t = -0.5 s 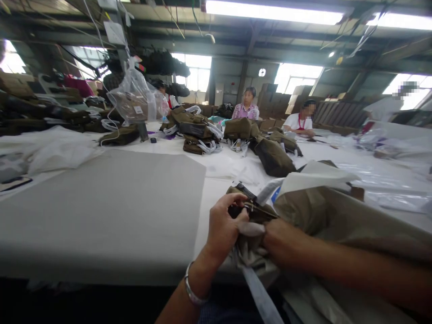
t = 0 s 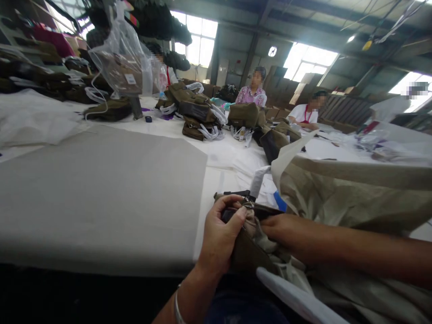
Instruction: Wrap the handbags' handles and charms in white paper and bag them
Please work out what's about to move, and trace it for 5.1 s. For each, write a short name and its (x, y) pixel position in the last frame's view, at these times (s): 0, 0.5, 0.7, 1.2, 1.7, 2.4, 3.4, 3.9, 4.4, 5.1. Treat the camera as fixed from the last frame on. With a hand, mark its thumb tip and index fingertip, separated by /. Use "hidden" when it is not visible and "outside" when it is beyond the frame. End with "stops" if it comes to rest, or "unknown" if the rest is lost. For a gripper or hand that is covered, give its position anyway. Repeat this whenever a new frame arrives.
olive handbag with white-wrapped handles: (253, 248) (238, 238) (246, 245) (251, 242) (255, 239) (255, 239) (245, 227) (247, 231) (257, 240) (257, 240)
large grey sheet of stuffing paper: (331, 221) (285, 196) (291, 196) (300, 199) (293, 200) (284, 202) hidden (281, 191) (322, 216) (303, 207)
left hand: (247, 210)/(242, 201) (212, 199)/(213, 191) (218, 258)/(209, 222) (250, 249)/(245, 245) (220, 211)/(218, 200) (241, 213)/(231, 183) (231, 198)/(236, 182) (215, 185)/(220, 182) (355, 265)/(357, 171) (313, 201)/(303, 155)
right hand: (277, 248)/(266, 250) (234, 232)/(228, 227) (265, 233)/(239, 219) (268, 236)/(246, 227) unknown

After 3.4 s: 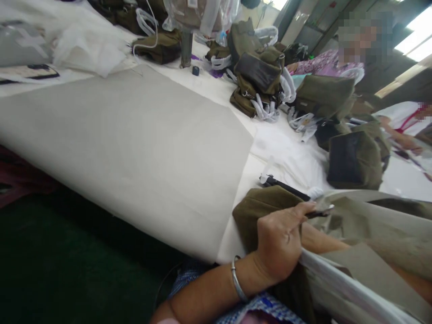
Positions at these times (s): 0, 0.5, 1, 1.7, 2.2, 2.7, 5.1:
olive handbag with white-wrapped handles: (290, 252) (306, 272) (320, 294) (320, 294) (320, 294) (320, 294) outside
large grey sheet of stuffing paper: hidden outside outside outside (416, 305) outside hidden
left hand: (298, 223)/(321, 208) (287, 200)/(295, 198) unknown

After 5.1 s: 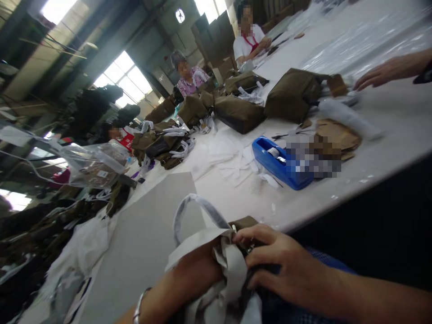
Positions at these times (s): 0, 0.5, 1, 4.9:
olive handbag with white-wrapped handles: (233, 274) (237, 236) (226, 261) (242, 194)
right hand: (247, 278)/(245, 278) (242, 237)/(238, 235) (238, 247)/(235, 236) (226, 237)/(230, 234)

